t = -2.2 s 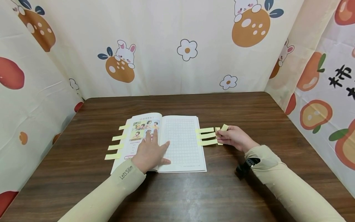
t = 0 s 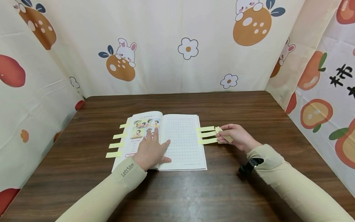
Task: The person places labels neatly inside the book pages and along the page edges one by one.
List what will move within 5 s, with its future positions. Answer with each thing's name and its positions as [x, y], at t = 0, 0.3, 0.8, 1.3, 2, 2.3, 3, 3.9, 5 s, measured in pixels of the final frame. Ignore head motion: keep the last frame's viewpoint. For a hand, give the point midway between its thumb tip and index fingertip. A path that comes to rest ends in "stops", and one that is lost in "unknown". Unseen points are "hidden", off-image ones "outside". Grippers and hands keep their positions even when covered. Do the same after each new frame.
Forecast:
yellow sticky label: [225, 134] [220, 134] [210, 137] [204, 147] [204, 147] [204, 147] [203, 147] [204, 148] [212, 147]
right hand: [219, 132] [216, 133] [208, 139] [203, 149] [202, 150] [202, 150] [202, 149] [202, 151] [202, 136]

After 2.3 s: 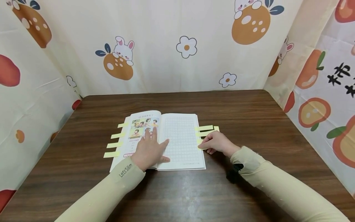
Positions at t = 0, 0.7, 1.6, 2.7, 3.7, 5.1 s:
yellow sticky label: [203, 147] [203, 147] [203, 147] [212, 147] stops
left hand: [169, 151] [168, 151] [169, 152] [145, 135] [115, 132] [129, 125]
right hand: [201, 149] [201, 149] [201, 150] [201, 135] [167, 134] [164, 132]

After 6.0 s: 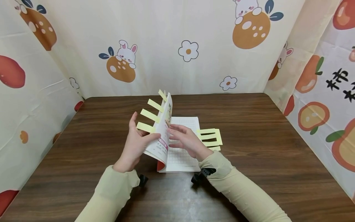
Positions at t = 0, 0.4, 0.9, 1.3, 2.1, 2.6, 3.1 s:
orange workbook with yellow tabs: [166, 139] [172, 138] [175, 139] [179, 137] [182, 140] stops
left hand: [146, 123] [168, 128] [175, 133] [182, 144] [185, 160] [185, 164] [185, 164]
right hand: [168, 128] [171, 121] [179, 120] [188, 122] [201, 131] [209, 131] [220, 130]

